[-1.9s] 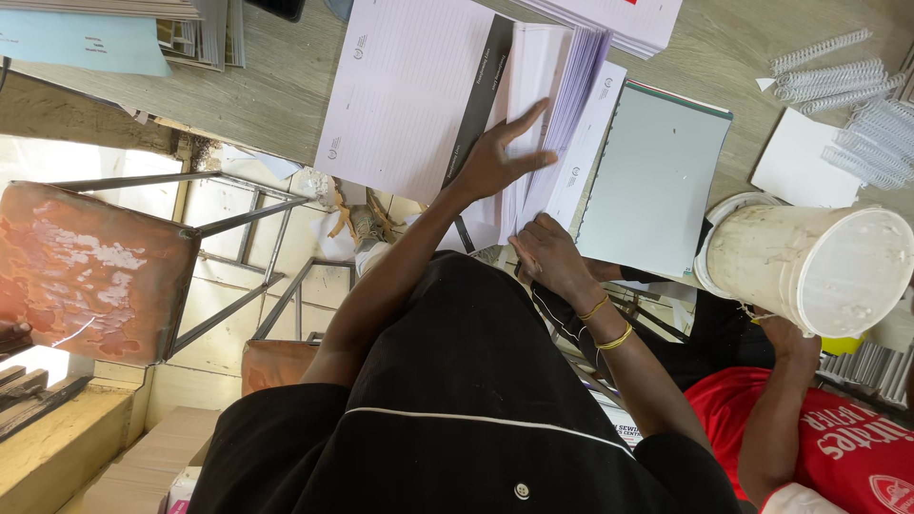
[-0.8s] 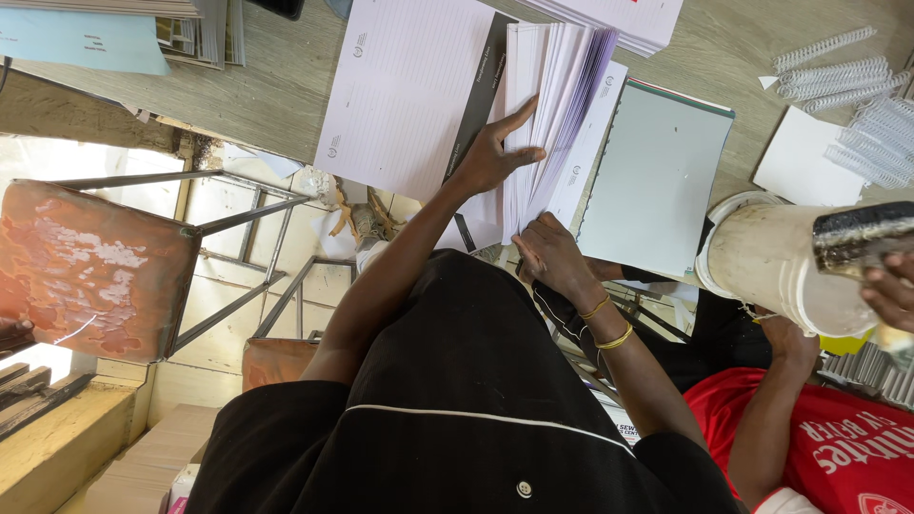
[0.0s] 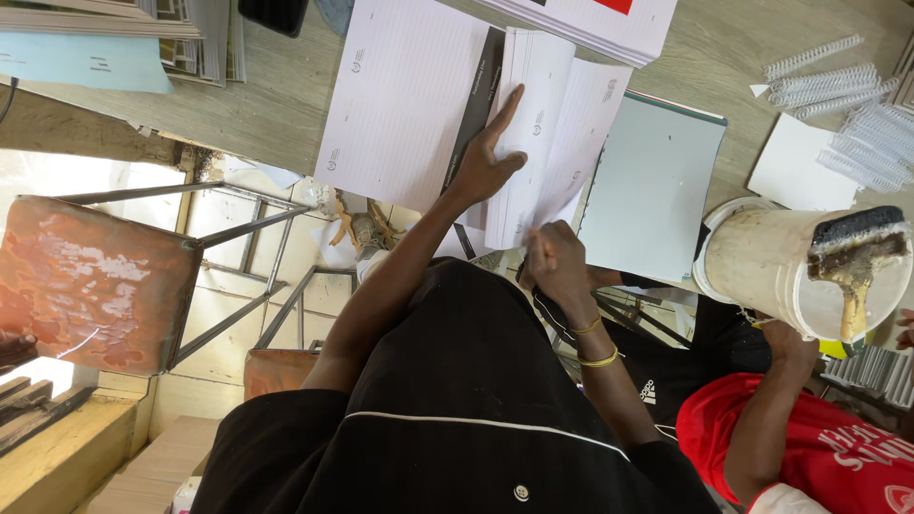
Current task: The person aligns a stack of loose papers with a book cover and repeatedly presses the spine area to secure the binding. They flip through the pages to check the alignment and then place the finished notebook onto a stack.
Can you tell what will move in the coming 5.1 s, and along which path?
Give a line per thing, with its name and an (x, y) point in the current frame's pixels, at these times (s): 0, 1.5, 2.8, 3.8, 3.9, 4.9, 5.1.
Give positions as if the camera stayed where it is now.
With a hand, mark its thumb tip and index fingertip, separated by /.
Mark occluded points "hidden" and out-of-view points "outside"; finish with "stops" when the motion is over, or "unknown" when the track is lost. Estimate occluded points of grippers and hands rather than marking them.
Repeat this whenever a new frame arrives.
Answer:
left hand: (521, 159)/(522, 88) (542, 167)/(535, 115) (545, 165)/(537, 112) (552, 168)/(542, 112) (550, 168)/(540, 115) (529, 162)/(528, 107) (526, 162)/(525, 107)
right hand: (533, 232)/(531, 252) (516, 249)/(532, 260) (514, 252)/(530, 261) (511, 251)/(530, 262) (512, 250)/(530, 261) (554, 231)/(545, 254) (568, 231)/(555, 263)

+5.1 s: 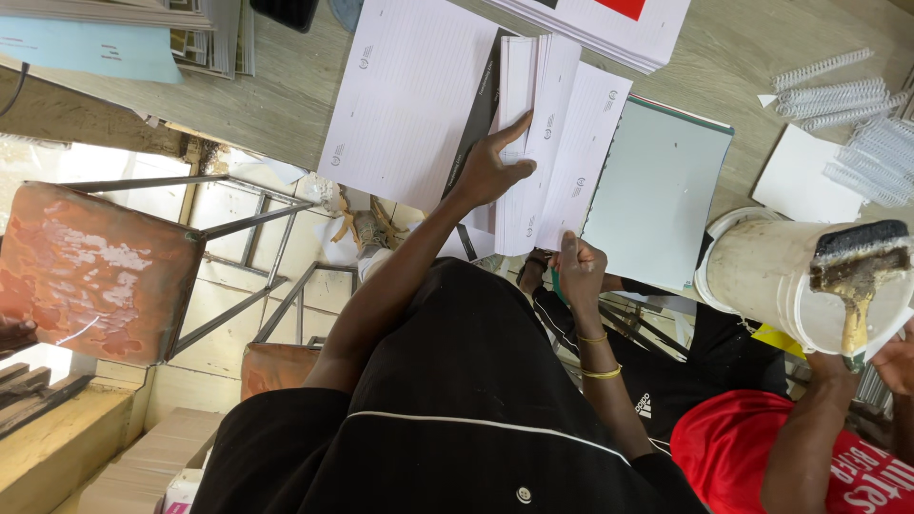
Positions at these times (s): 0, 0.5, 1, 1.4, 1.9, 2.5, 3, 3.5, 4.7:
left hand: (531, 165)/(532, 110) (527, 161)/(552, 140) (565, 174)/(555, 118) (557, 173)/(547, 119) (555, 170)/(546, 121) (560, 170)/(552, 117) (560, 171)/(551, 119) (559, 164)/(551, 108) (556, 168)/(549, 119)
right hand: (571, 235)/(557, 267) (507, 238)/(522, 258) (519, 246)/(531, 262) stops

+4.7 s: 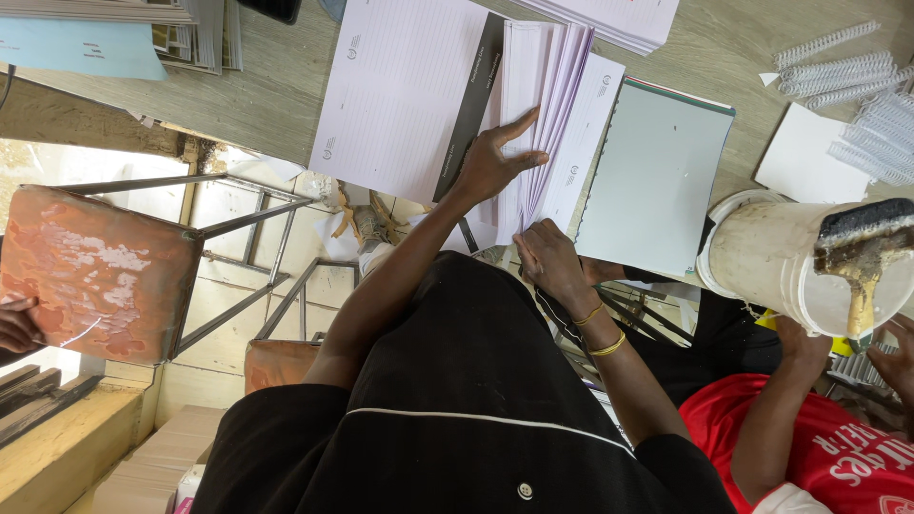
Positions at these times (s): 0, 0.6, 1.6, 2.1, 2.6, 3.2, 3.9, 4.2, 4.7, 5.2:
left hand: (551, 156)/(542, 106) (551, 157)/(544, 107) (553, 159)/(545, 108) (552, 159)/(546, 111) (545, 165)/(541, 111) (534, 152)/(522, 101) (533, 150)/(520, 100) (534, 142)/(522, 90) (532, 147)/(552, 104) (562, 160)/(550, 99)
right hand: (513, 238)/(529, 254) (512, 238)/(529, 253) (512, 237)/(528, 254) (512, 237)/(529, 255) (509, 235)/(520, 249) (555, 240)/(560, 266) (562, 230)/(563, 261) (541, 217)/(545, 239) (502, 238)/(507, 242) (516, 243)/(527, 254)

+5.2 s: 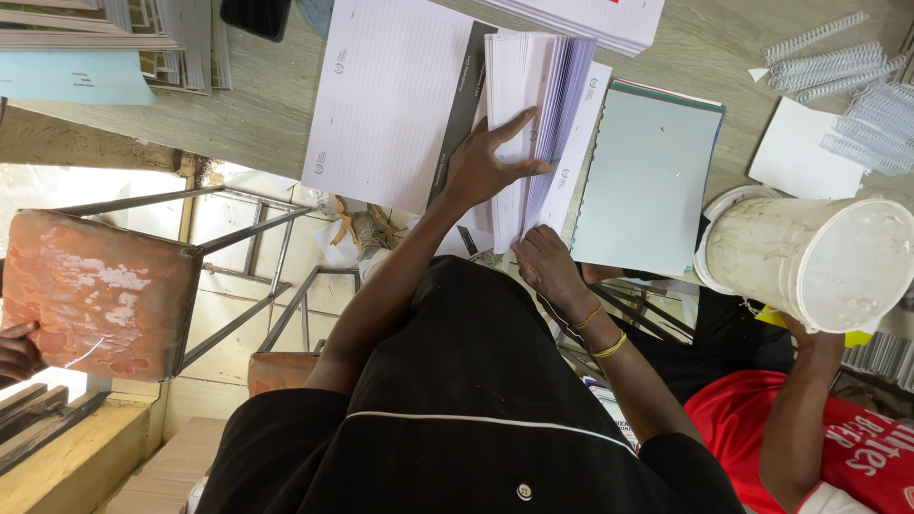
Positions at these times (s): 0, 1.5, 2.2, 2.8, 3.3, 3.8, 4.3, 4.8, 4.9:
left hand: (554, 166)/(540, 105) (549, 168)/(531, 103) (546, 161)/(532, 103) (552, 172)/(533, 105) (549, 166)/(533, 107) (549, 166)/(535, 109) (543, 164)/(531, 109) (526, 146)/(461, 93) (507, 134)/(457, 97)
right hand: (513, 249)/(524, 259) (513, 248)/(523, 258) (512, 247)/(525, 259) (513, 246)/(525, 258) (513, 247)/(525, 259) (512, 248)/(527, 260) (513, 247)/(529, 262) (627, 124)/(584, 113) (618, 115)/(580, 108)

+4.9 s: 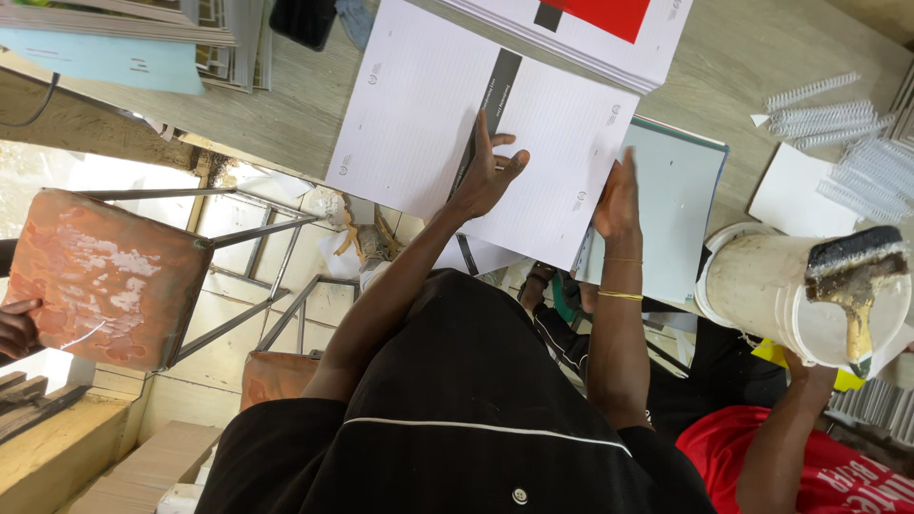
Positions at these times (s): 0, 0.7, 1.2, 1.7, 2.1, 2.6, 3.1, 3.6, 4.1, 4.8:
batch of lined sheets with black stripe: (484, 134) (498, 134) (523, 134) (540, 103) (533, 135) (536, 121) (543, 100) (540, 120) stops
left hand: (526, 149)/(480, 114) (360, 58)/(348, 96) (388, 88)/(375, 42) (398, 56)/(381, 80) (396, 81)/(381, 68) (377, 45)/(390, 43) (393, 94)/(415, 67) (360, 37)/(360, 65) (386, 58)/(381, 39) (386, 42)/(365, 53)
right hand: (630, 142)/(594, 134) (663, 172)/(651, 167) (699, 204)/(707, 173) (700, 188)/(719, 159) (662, 210)/(714, 190) (700, 215)/(707, 179) (653, 232)/(656, 203) (710, 191)/(714, 149) (703, 206)/(710, 163) (696, 197)/(721, 165)

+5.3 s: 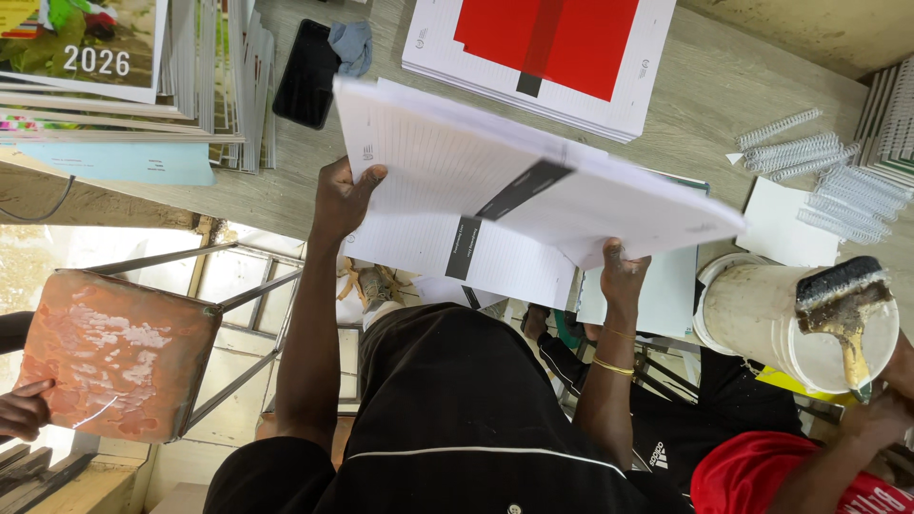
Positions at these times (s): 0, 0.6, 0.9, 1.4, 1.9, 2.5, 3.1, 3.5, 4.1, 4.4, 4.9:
batch of lined sheets with black stripe: (523, 188) outside outside outside outside (574, 5) (562, 33) stops
pale grey cover sheet: (657, 277) (657, 277) (657, 277) (657, 277) (657, 277) (657, 277) (650, 247) (652, 251) (786, 109) (655, 63) (570, 19)
left hand: (386, 163)/(375, 186) outside outside outside outside outside (479, 190)/(482, 177) (470, 191)/(475, 180) (465, 189)/(473, 185) stops
right hand: (613, 248)/(632, 224) (671, 72)/(662, 89) (666, 43)/(672, 71) (651, 38)/(673, 67) (695, 72)/(657, 58) (691, 82)/(682, 107) (592, 236)/(617, 217) (606, 238)/(615, 229) (800, 154)/(791, 186) (678, 112)/(674, 124) (578, 71)/(576, 74)

